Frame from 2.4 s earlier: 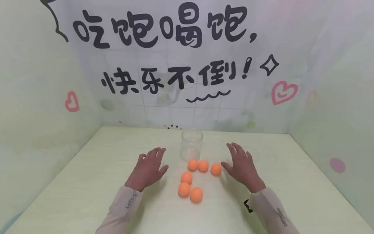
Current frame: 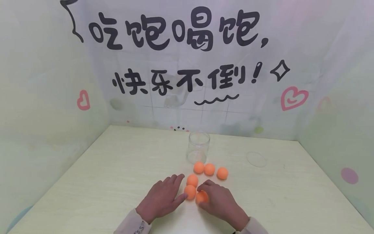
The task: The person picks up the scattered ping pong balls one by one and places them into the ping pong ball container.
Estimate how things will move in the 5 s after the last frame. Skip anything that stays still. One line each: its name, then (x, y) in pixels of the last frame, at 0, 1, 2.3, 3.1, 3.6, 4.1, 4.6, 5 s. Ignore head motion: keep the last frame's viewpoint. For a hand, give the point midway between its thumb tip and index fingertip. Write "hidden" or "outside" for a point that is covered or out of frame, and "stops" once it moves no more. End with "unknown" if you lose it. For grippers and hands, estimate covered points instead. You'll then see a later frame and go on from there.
orange ping pong ball: (202, 198) (211, 183) (214, 143) (205, 134) (202, 134) (202, 155) stops
right hand: (195, 198) (203, 183) (207, 143) (196, 132) (194, 133) (195, 133) (198, 135) (201, 140)

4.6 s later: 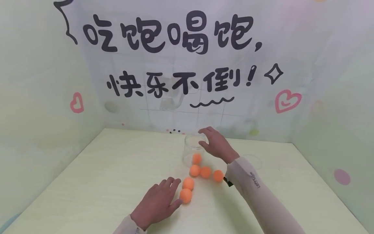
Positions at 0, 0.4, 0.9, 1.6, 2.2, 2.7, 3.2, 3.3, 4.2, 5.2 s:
orange ping pong ball: (186, 196) (186, 196) (186, 196) (187, 196) (188, 198) (185, 198) (178, 178) (175, 173) (180, 144) (193, 135)
left hand: (175, 191) (178, 189) (179, 190) (184, 192) (182, 197) (180, 196) (174, 178) (172, 172) (177, 144) (189, 135)
right hand: (194, 138) (197, 142) (200, 150) (208, 161) (210, 163) (209, 164) (209, 168) (209, 169) (211, 175) (212, 177)

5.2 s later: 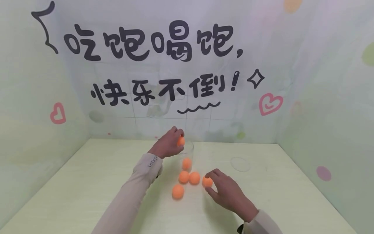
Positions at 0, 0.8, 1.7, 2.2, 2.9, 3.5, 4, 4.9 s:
orange ping pong ball: (181, 141) (178, 161) stops
left hand: (176, 142) (180, 143) (177, 146) (170, 154) (163, 170) (159, 181) (159, 184) (158, 185)
right hand: (200, 183) (202, 184) (201, 180) (201, 176) (202, 173) (199, 175) (198, 178) (199, 183)

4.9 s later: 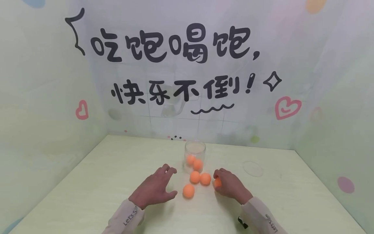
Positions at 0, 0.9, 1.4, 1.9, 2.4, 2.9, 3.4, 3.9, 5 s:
orange ping pong ball: (218, 183) (217, 177) (214, 168) (209, 157) (201, 147) (193, 143) (195, 156) stops
right hand: (211, 184) (209, 179) (206, 170) (201, 159) (194, 147) (187, 143) (186, 143) (187, 143) (201, 154)

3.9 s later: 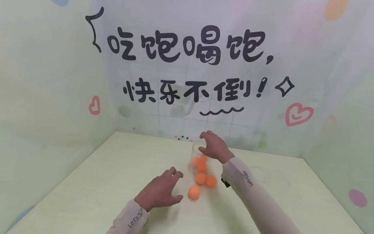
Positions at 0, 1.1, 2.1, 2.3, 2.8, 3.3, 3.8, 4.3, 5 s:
orange ping pong ball: (194, 192) (194, 192) (194, 192) (194, 192) (194, 192) (196, 192) (191, 184) (184, 167) (187, 153)
left hand: (176, 186) (176, 183) (183, 179) (186, 181) (192, 187) (192, 192) (187, 183) (181, 168) (184, 154)
right hand: (195, 144) (209, 156) (229, 176) (231, 179) (234, 183) (235, 185) (237, 188) (237, 191) (235, 192)

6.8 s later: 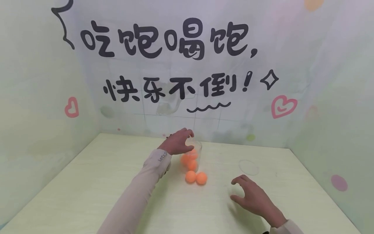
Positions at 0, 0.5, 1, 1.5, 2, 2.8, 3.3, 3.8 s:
left hand: (187, 142) (185, 143) (176, 145) (170, 160) (169, 179) (170, 184) stops
right hand: (226, 190) (225, 190) (222, 187) (218, 185) (214, 177) (204, 169) (199, 173) (194, 176)

